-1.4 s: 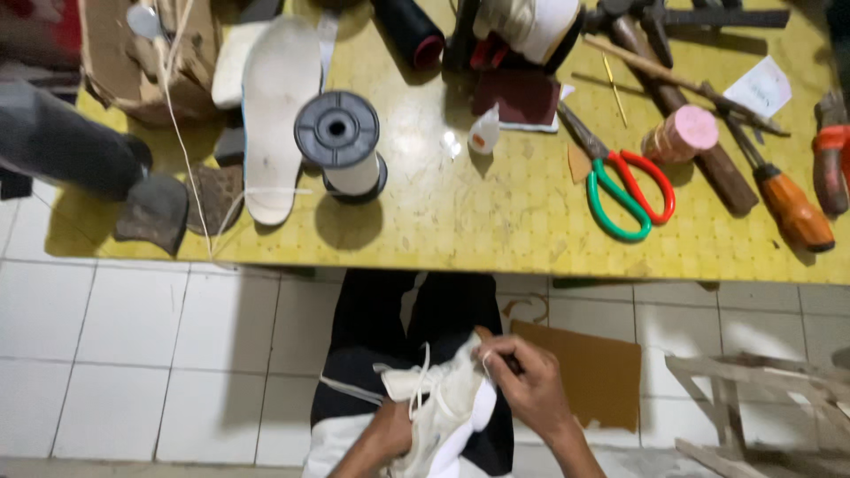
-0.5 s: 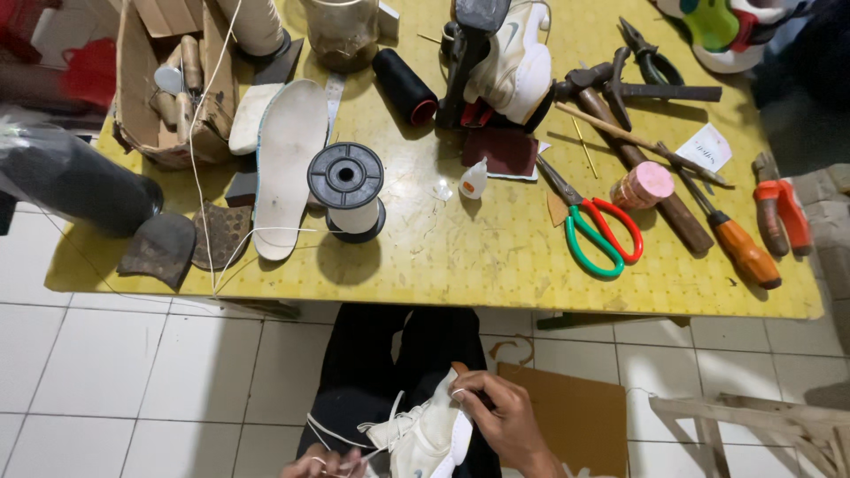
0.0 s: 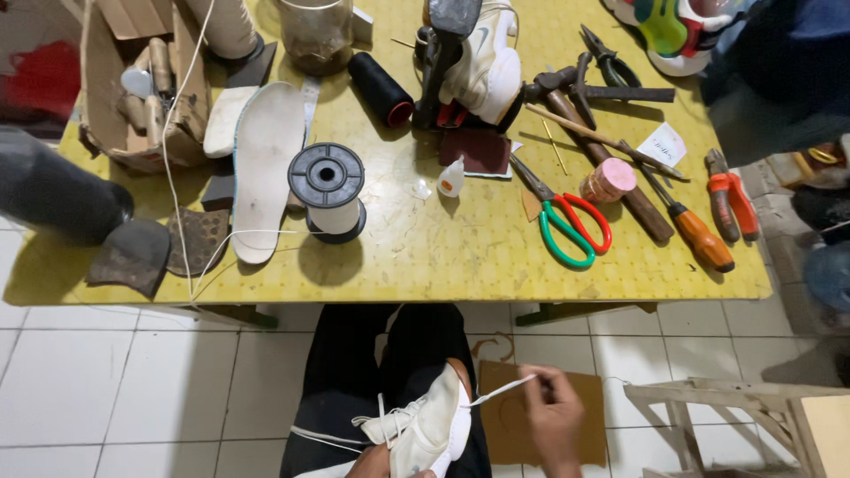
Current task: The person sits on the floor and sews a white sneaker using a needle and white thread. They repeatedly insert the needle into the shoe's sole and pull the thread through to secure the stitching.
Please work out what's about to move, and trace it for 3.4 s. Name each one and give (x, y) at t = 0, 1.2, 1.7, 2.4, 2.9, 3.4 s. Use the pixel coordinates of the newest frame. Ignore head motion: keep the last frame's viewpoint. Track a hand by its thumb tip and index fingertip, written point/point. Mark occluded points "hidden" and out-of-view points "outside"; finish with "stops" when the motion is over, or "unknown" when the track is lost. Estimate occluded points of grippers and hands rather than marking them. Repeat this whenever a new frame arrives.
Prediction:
white sneaker with brown toe tip: (428, 429) (426, 428) (426, 438) (412, 453) (405, 458) (405, 455)
sewing awl needle with dark handle: (546, 389) hidden (485, 388) (464, 385) stops
white stitching thread: (499, 390) (478, 419) (451, 390) (441, 392) stops
left hand: outside/(420, 440) (427, 471)/(423, 421) (433, 477)/(427, 429) (376, 474)/outside unknown
right hand: (526, 382)/(523, 379) (493, 438)/(483, 452) (461, 398)/(460, 393) (442, 392)/(444, 395) stops

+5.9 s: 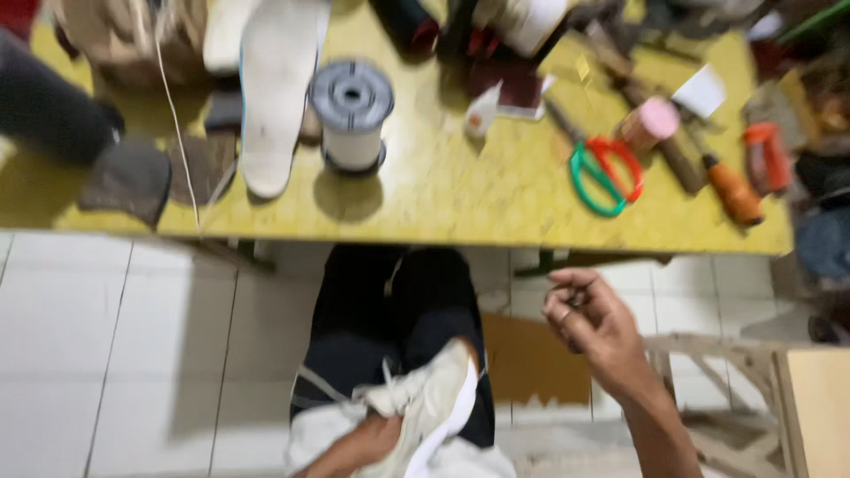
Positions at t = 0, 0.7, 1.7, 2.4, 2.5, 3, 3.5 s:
white sneaker with brown toe tip: (428, 409) (437, 425) (444, 418) (440, 422) (447, 427) (463, 441) (462, 436)
sewing awl needle with dark handle: (572, 303) (539, 400) (531, 401) (530, 402) (538, 411) (543, 415) (533, 410)
left hand: (414, 427)/(419, 399) (419, 437)/(443, 415) (440, 437)/(454, 409) (452, 401)/(467, 402) (448, 444)/(452, 443) (441, 463)/(469, 447) (439, 433)/(472, 431)
right hand: (562, 312)/(558, 288) (533, 411)/(524, 381) (523, 413)/(503, 390) (524, 419)/(504, 396) (532, 427)/(515, 406) (538, 427)/(527, 416) (533, 420)/(532, 420)

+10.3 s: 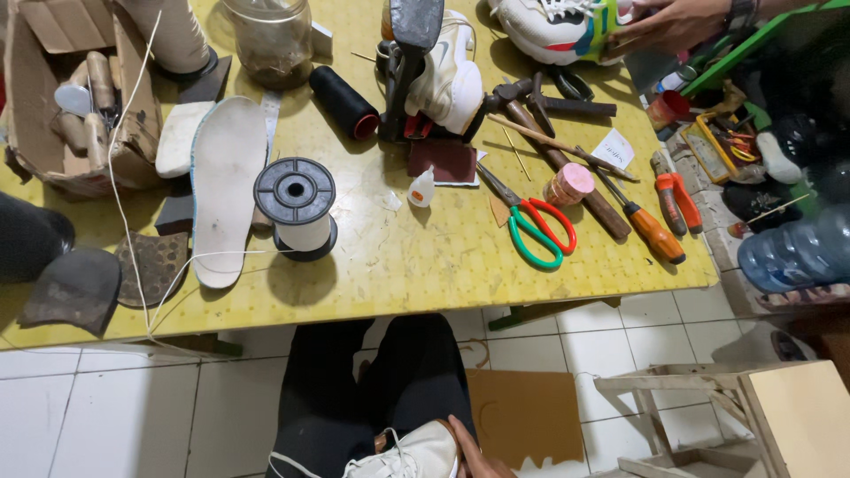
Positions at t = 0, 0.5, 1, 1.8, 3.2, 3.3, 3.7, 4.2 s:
sewing awl needle with dark handle: hidden hidden (463, 461) (471, 473) outside outside (448, 473) (453, 452)
white stitching thread: hidden hidden hidden (459, 467) (450, 475) (450, 475) (440, 467) (444, 449)

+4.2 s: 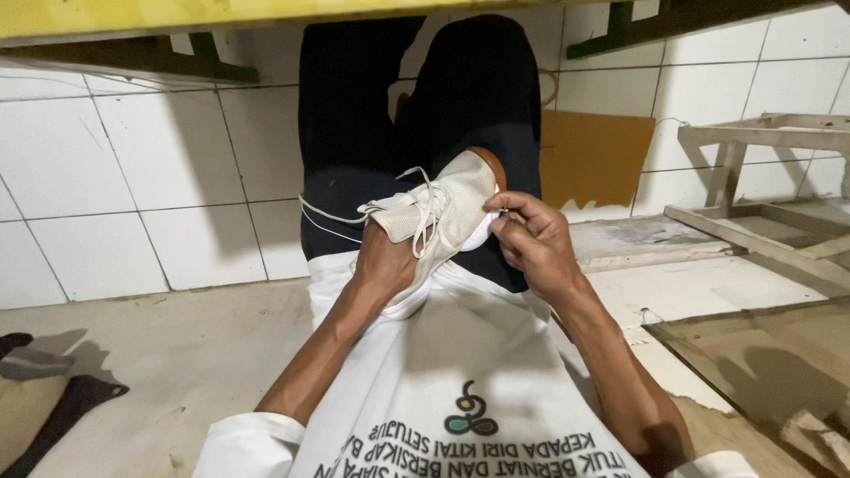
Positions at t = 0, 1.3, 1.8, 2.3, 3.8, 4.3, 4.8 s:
white sneaker with brown toe tip: (438, 226) (437, 220) (442, 216) (434, 189) hidden (438, 211) (422, 238)
sewing awl needle with dark handle: (510, 216) (568, 240) (578, 230) (576, 214) (532, 222) (523, 205) (590, 212)
white stitching thread: (499, 212) (517, 208) (523, 212) (524, 211) (483, 210) (488, 203) (455, 175)
left hand: (442, 277)/(441, 260) (446, 233)/(449, 216) (431, 222)/(446, 209) (425, 217)/(428, 187) unknown
right hand: (500, 231)/(493, 213) (563, 211)/(547, 220) (570, 213)/(553, 206) (564, 214)/(555, 217) (495, 221)/(496, 223) (490, 201)/(487, 201) (460, 193)/(469, 202)

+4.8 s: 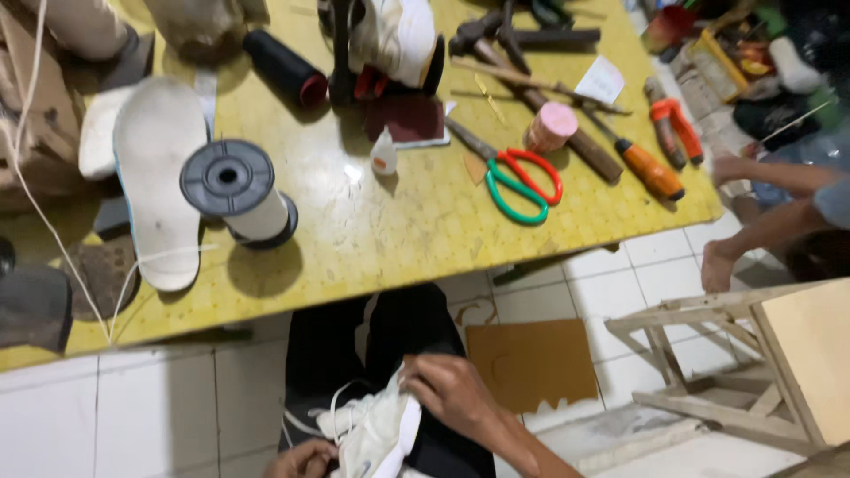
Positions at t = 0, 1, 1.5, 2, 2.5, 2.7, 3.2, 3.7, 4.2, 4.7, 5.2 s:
white sneaker with brown toe tip: (381, 432) (403, 427) (403, 430) (399, 429) (393, 431) (376, 442) (352, 444) (354, 441) (372, 426) (401, 422) (414, 466)
sewing awl needle with dark handle: (507, 393) (592, 394) (545, 441) (489, 411) (466, 380) (426, 375) (408, 369) (411, 369) (428, 362) (497, 389) (534, 433)
white stitching thread: (400, 378) (529, 390) (490, 411) (460, 405) (431, 393) (398, 394) (393, 385) (395, 386) (403, 371) (465, 387) hidden
right hand: (404, 391)/(413, 397) (592, 365)/(595, 372) (531, 443)/(534, 436) (475, 410)/(461, 405) (440, 396)/(443, 388) (403, 390)/(406, 389) (386, 386)/(394, 383) (389, 382)/(398, 378) (407, 370)/(411, 369) (475, 385)/(480, 382) (529, 440)/(524, 414)

